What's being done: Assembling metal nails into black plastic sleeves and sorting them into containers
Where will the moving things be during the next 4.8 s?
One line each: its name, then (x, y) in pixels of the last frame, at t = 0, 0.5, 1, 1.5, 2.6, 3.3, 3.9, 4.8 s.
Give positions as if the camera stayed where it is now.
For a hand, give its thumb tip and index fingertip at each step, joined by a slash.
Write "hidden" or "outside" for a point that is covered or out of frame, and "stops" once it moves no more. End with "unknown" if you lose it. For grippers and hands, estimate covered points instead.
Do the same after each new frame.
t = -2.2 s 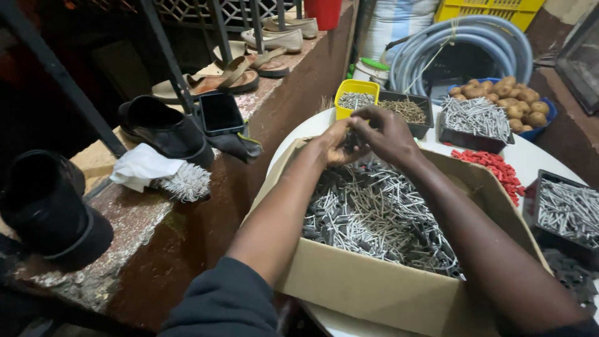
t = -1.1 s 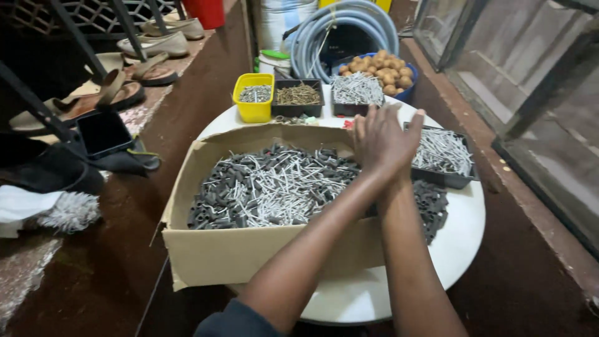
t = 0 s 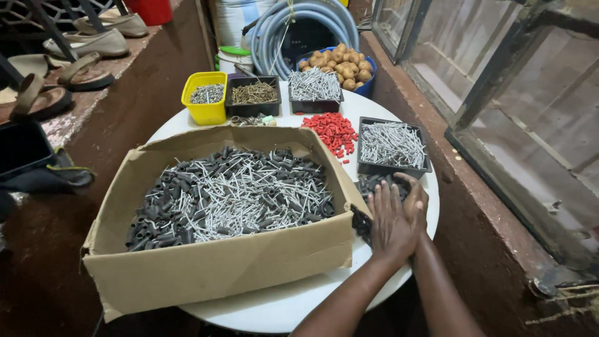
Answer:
small red plastic sleeve: hidden hidden hidden hidden hidden (218, 139) (266, 82) hidden
left hand: (422, 204)/(394, 187) (465, 223)/(436, 177) (241, 124)/(238, 125) (223, 157)/(220, 156) (226, 159)/(224, 160) (217, 139)/(222, 134) (218, 149)/(216, 149) (213, 160)/(217, 157)
right hand: (399, 184)/(403, 174) (420, 184)/(413, 171) (283, 94)/(282, 88) (222, 154)/(221, 153) (233, 159)/(232, 153) (216, 149)/(211, 132) (256, 87)/(265, 77) (226, 139)/(222, 142)

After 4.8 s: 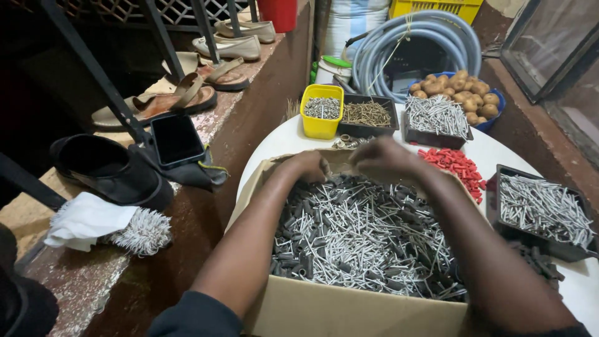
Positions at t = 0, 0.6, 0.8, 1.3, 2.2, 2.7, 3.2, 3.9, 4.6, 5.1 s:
left hand: (327, 182)/(329, 178) (335, 170)/(337, 167) (335, 156)/(344, 154) (344, 139)/(345, 164) (341, 142)/(346, 156) (342, 146)/(340, 152) (343, 169)/(343, 164) (353, 165)/(346, 168) (340, 144)/(349, 144) (342, 150)/(347, 156)
right hand: (360, 170)/(352, 171) (352, 186)/(350, 178) (348, 174)/(350, 167) (352, 132)/(351, 132) (346, 153)/(344, 154) (350, 187)/(347, 180) (350, 166)/(350, 168) (350, 153)/(347, 153) (352, 195)/(355, 189) (352, 152)/(357, 161)

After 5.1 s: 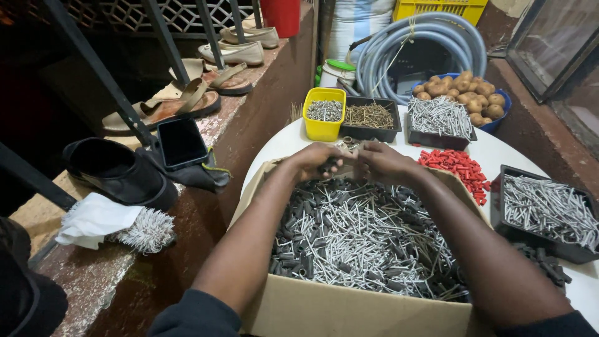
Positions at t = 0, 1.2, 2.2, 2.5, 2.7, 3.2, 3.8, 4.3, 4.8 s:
left hand: (342, 153)/(347, 159) (356, 170)/(352, 170) (350, 150)/(346, 158) (351, 145)/(349, 150) (352, 147)/(352, 150) (338, 133)/(342, 143) (343, 152)/(344, 159) (333, 162)/(326, 167) (332, 182)/(331, 177)
right hand: (352, 156)/(357, 165) (361, 176)/(358, 173) (355, 151)/(367, 163) (358, 144)/(360, 158) (359, 142)/(360, 155) (352, 148)/(362, 161) (349, 185)/(349, 175) (349, 180)/(356, 175) (349, 186)/(349, 180)

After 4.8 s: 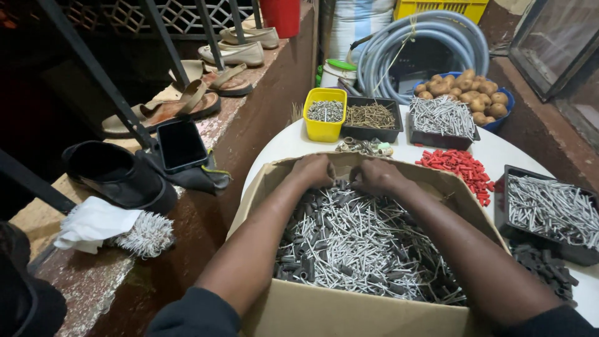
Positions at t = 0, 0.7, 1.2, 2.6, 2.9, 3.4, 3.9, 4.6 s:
handful of black plastic sleeves: hidden (328, 162) (328, 166) hidden (316, 164) (308, 164) (316, 156) hidden
left hand: (335, 183)/(333, 178) (342, 142)/(343, 160) (352, 144)/(349, 160) (353, 170)/(351, 172) (345, 142)/(337, 156) (338, 141)/(342, 153) (338, 135)/(341, 147) (340, 151)/(337, 161)
right hand: (351, 186)/(352, 181) (358, 181)/(364, 178) (349, 164)/(350, 160) (349, 153)/(349, 158) (342, 164)/(351, 177) (343, 183)/(341, 177) (340, 183)/(345, 184) (340, 192)/(350, 187)

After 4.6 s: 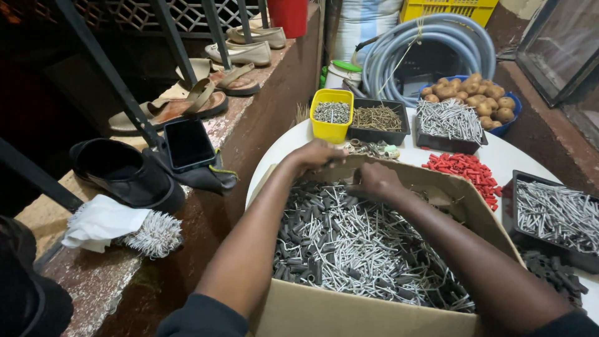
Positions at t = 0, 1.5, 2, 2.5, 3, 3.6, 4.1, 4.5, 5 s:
handful of black plastic sleeves: hidden hidden (325, 150) (311, 150) hidden hidden hidden hidden hidden
left hand: (345, 152)/(342, 162) (347, 184)/(344, 185) (344, 134)/(346, 143) (334, 129)/(323, 141) (318, 181)/(315, 183) (328, 177)/(326, 174) (345, 162)/(333, 170) (339, 159)/(335, 169) (351, 163)/(344, 173)
right hand: (344, 193)/(353, 188) (356, 191)/(361, 194) (347, 212)/(353, 205) (358, 142)/(361, 153) (347, 194)/(349, 190) (364, 147)/(361, 155) (386, 178)/(394, 170) (399, 178)/(396, 175) (393, 185)/(391, 176)

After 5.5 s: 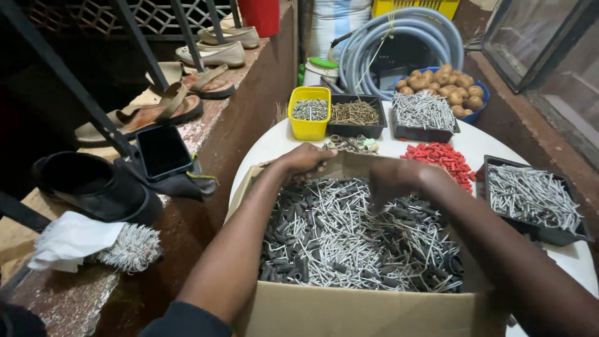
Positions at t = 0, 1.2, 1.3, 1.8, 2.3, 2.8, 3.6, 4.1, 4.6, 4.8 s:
cardboard box of nails and sleeves: (352, 243) (352, 243) (352, 243) (352, 243) (352, 243) (352, 243) (351, 260) (352, 254) (332, 259) (330, 259)
handful of black plastic sleeves: hidden (323, 151) (342, 151) (429, 187) (522, 225) (519, 218) hidden hidden hidden hidden
handful of black plastic sleeves: hidden (402, 155) (408, 158) (507, 199) (543, 234) (535, 223) hidden hidden hidden hidden
left hand: (331, 156)/(322, 165) (332, 123)/(339, 138) (347, 122)/(358, 138) (502, 170)/(506, 157) (514, 210)/(499, 213) (499, 202)/(490, 205) (535, 291)/(496, 248) outside/(450, 321) (349, 331)/(344, 316) (408, 334)/(386, 292)
right hand: (377, 218)/(375, 198) (399, 132)/(388, 143) (409, 135)/(396, 143) (500, 178)/(484, 163) (544, 191)/(526, 180) (553, 199)/(537, 193) (570, 279)/(568, 270) (554, 273)/(558, 266) (547, 264)/(554, 257) (524, 258)/(550, 252)

